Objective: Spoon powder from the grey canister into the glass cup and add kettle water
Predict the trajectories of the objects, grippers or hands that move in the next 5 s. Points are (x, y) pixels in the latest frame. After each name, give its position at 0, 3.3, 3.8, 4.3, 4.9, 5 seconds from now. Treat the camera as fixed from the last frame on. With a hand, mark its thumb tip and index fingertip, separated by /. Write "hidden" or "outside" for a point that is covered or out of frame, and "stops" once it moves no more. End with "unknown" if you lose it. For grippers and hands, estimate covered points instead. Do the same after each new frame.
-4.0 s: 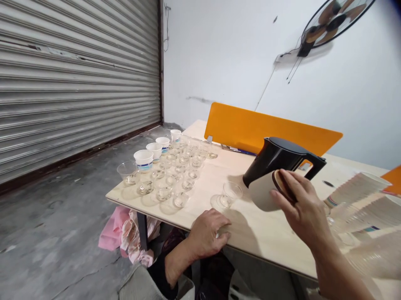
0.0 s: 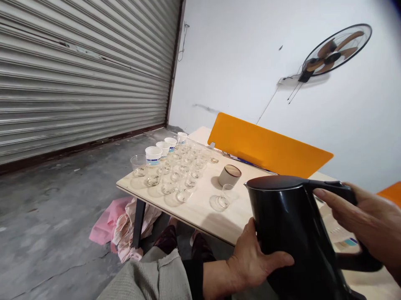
black electric kettle: (293, 233) (272, 183) stops
left hand: (301, 263)/(277, 219) (224, 206)/(223, 194) (221, 206)/(220, 193) (219, 205)/(218, 189) (218, 212)/(221, 193) (218, 212)/(221, 194)

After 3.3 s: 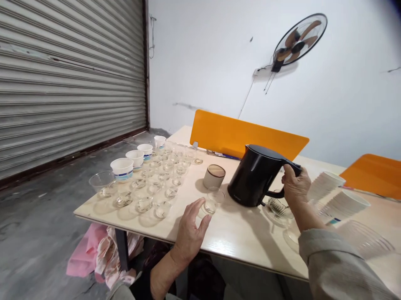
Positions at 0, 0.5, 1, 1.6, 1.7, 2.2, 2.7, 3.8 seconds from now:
left hand: (208, 213)/(206, 200) (205, 213)/(204, 198) (204, 212)/(202, 194) (204, 219)/(206, 197) (203, 219)/(205, 198) (201, 217)/(205, 198) (199, 214)/(200, 195) (198, 213)/(200, 194)
right hand: (285, 164)/(288, 169) (286, 162)/(291, 163) (246, 197)/(249, 183) (223, 209)/(217, 196) (223, 209)/(216, 197) (222, 211)/(213, 201) (235, 203)/(233, 192) (223, 206)/(216, 197)

